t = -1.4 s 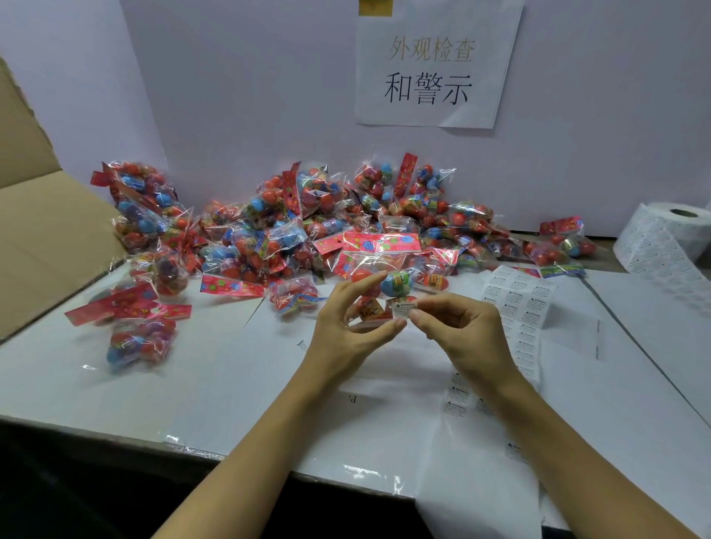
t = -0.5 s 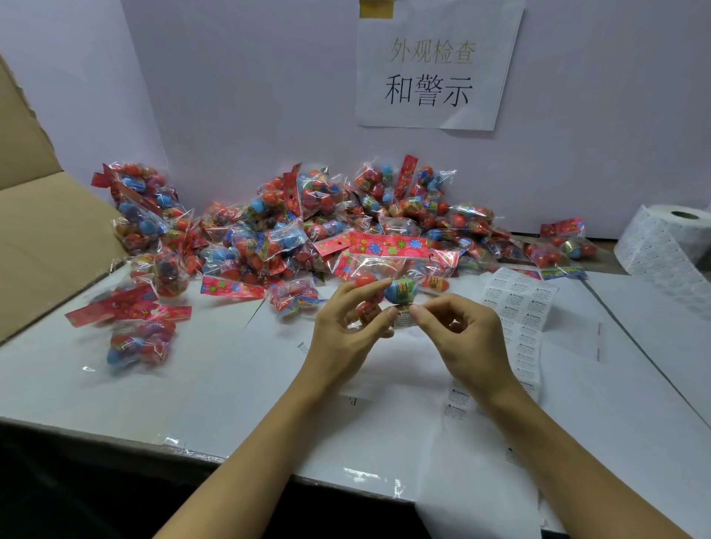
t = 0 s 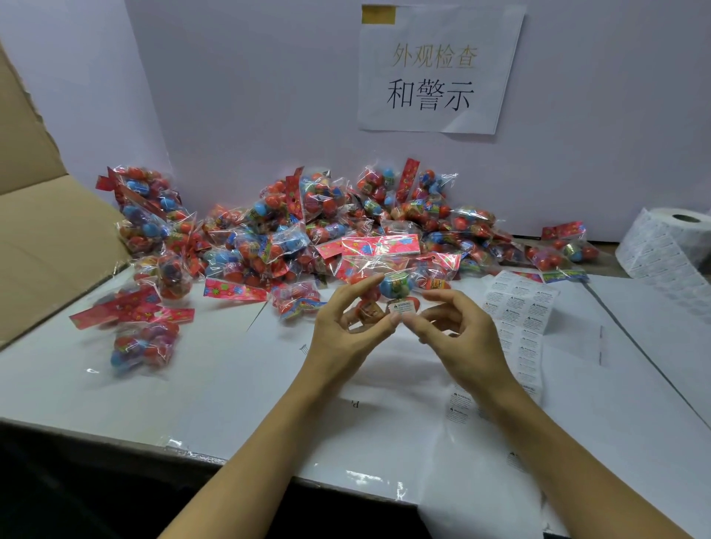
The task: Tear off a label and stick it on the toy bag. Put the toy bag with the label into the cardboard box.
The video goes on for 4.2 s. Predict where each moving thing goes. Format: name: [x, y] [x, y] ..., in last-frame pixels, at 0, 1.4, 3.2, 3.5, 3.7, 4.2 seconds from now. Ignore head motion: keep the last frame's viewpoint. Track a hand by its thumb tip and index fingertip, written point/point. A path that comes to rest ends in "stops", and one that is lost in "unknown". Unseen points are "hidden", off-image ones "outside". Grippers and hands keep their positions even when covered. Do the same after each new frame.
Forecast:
toy bag with red header: [380, 280] [395, 286] hidden hidden hidden hidden
left hand: [400, 314]/[387, 272] [373, 316]/[396, 282] unknown
right hand: [406, 312]/[420, 295] [422, 300]/[418, 297] outside [539, 365]/[534, 361] [429, 345]/[427, 345] [423, 320]/[419, 326]

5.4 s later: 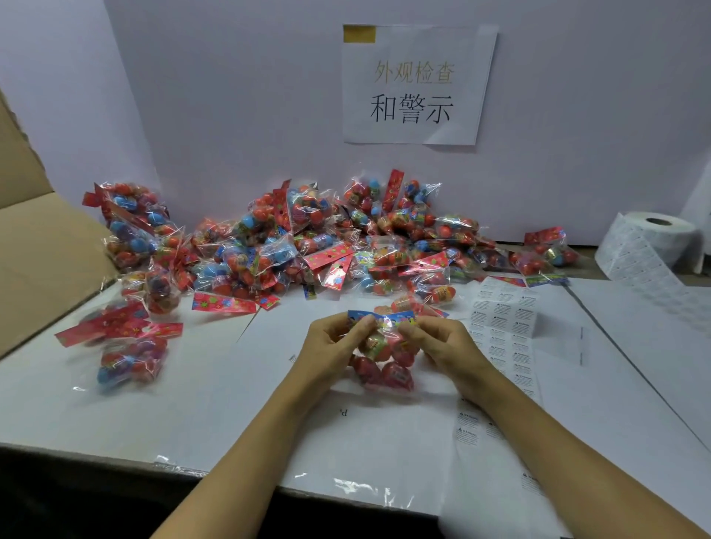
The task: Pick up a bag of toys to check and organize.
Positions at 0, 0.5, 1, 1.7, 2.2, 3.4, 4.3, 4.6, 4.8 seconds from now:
toy bag with blue header: [383, 350] [390, 361] [396, 356] [395, 343] [397, 324] [392, 344] [391, 322] [389, 318] [388, 306]
left hand: [374, 315]/[385, 324] [393, 342]/[390, 329] [385, 334]/[394, 331] [381, 342]/[388, 333] [374, 314]/[383, 314] [381, 326]/[380, 327] [380, 330]/[371, 310] [389, 341]/[388, 326] [388, 332]/[387, 320]
right hand: [397, 324]/[400, 343] [395, 334]/[395, 352] [400, 330]/[395, 330] [408, 318]/[400, 329] [386, 345]/[392, 312] [404, 323]/[390, 332] [399, 336]/[397, 320] [400, 322]/[393, 318] [391, 330]/[394, 350]

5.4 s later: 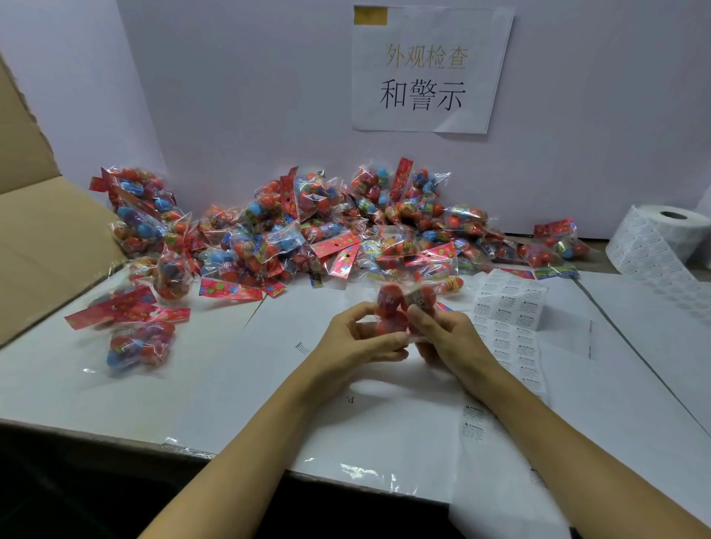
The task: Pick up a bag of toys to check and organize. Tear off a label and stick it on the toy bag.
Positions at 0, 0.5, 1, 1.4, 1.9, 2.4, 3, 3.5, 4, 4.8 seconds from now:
toy bag with blue header: [404, 304] [407, 301] [400, 295] [402, 292] [401, 293] [390, 328] [386, 335] [381, 334] [330, 321] [330, 321]
strip of white labels: [515, 360] [515, 360] [515, 360] [515, 360] [515, 360] [515, 360] [515, 360] [515, 360] [499, 411] [466, 379]
left hand: [407, 329]/[403, 313] [393, 304]/[404, 318] [381, 293]/[401, 310] [382, 297]/[406, 313] [372, 307]/[398, 311] [381, 316]/[386, 315] [381, 311]/[376, 311] [370, 306]/[351, 289] [464, 446]/[419, 397] [428, 367]/[416, 364]
right hand: [407, 311]/[412, 343] [433, 292]/[403, 337] [431, 284]/[411, 328] [427, 291]/[406, 324] [423, 294]/[422, 332] [411, 305]/[403, 333] [401, 312]/[394, 329] [407, 310]/[399, 316] [485, 259]/[465, 267] [450, 325]/[443, 309]

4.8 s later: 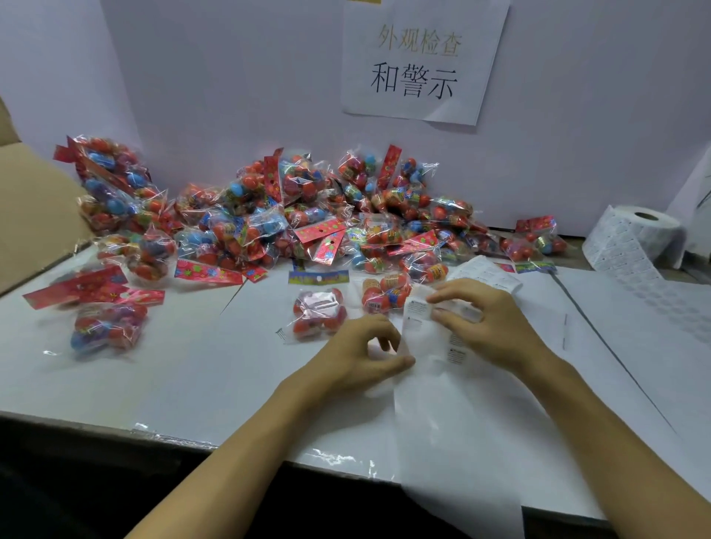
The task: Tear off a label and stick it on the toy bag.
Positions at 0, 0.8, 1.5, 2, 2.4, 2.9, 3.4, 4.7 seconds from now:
toy bag with blue header: [318, 306] [318, 306] [318, 306] [318, 306] [325, 306] [356, 304] [365, 321] [358, 275]
strip of white labels: [447, 367] [426, 372] [487, 349] stops
small white label: [418, 310] [405, 349] [406, 299] [370, 283] [397, 229] [442, 256] [414, 258] [396, 253]
left hand: [409, 354]/[398, 352] [392, 353]/[413, 358] [395, 299]/[399, 327] [359, 275]/[385, 294] [309, 286]/[284, 291] [364, 303]/[342, 281] [362, 307]/[368, 297] [374, 303]/[362, 261]
right hand: [433, 314]/[427, 298] [412, 352]/[412, 350] [409, 295]/[417, 300] [376, 289]/[377, 287] [379, 267]/[398, 231] [386, 290]/[440, 254] [379, 299]/[415, 260] [390, 294]/[403, 251]

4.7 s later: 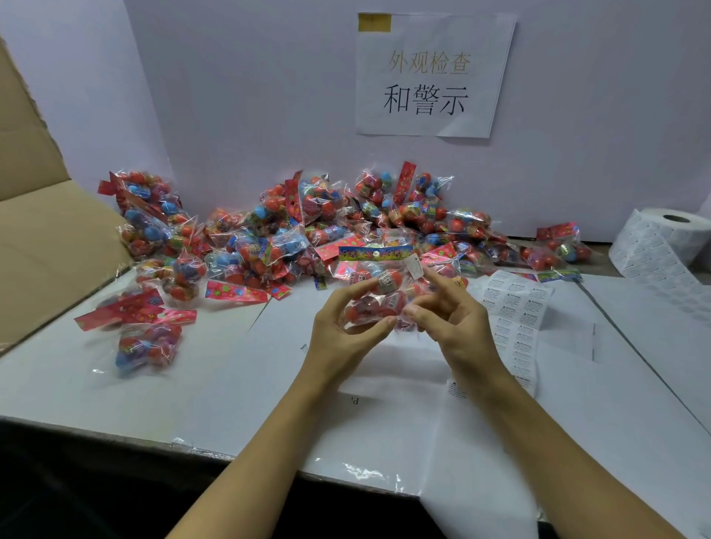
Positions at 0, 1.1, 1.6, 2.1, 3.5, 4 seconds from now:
small white label: [414, 268] [401, 303] [400, 310] [402, 317] [396, 313] [392, 302]
left hand: [395, 318]/[381, 277] [397, 319]/[381, 276] [393, 319]/[382, 279] [381, 328]/[394, 285] [385, 303]/[382, 282] [387, 308]/[379, 277]
right hand: [410, 309]/[421, 266] [411, 306]/[410, 293] [409, 315]/[418, 276] [408, 319]/[418, 280] [412, 307]/[416, 311] [398, 307]/[414, 283]

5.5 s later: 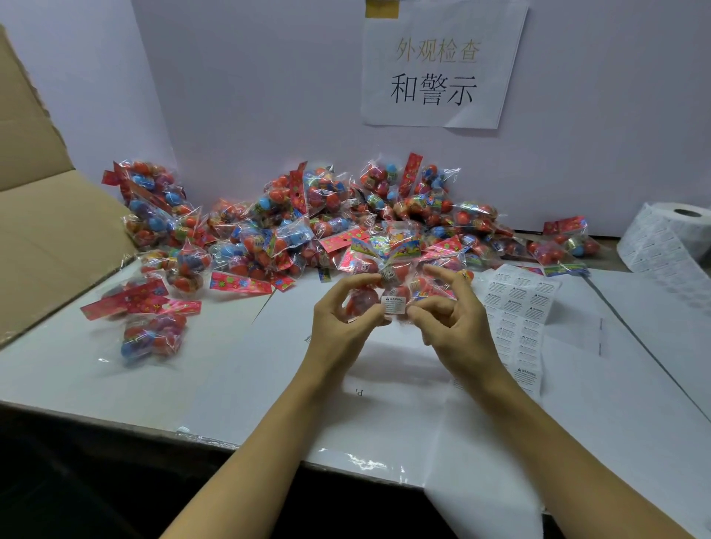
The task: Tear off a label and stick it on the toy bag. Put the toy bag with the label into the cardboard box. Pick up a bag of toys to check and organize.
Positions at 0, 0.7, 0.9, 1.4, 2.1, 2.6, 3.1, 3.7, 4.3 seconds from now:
toy bag with blue header: [389, 280] [401, 322] [402, 325] [421, 296] [446, 290] outside hidden hidden hidden
small white label: [393, 304] [420, 346] [423, 351] [441, 333] [465, 310] outside hidden hidden hidden
left hand: [382, 304]/[386, 277] [389, 301]/[400, 306] [390, 298]/[401, 306] [344, 265]/[380, 296] [415, 325]/[413, 330] unknown
right hand: [407, 307]/[419, 266] [407, 305]/[405, 305] [407, 303]/[404, 303] [428, 301]/[404, 288] [458, 293]/[469, 292] outside [597, 362]/[597, 366] [385, 331]/[390, 324] [410, 312]/[446, 274]

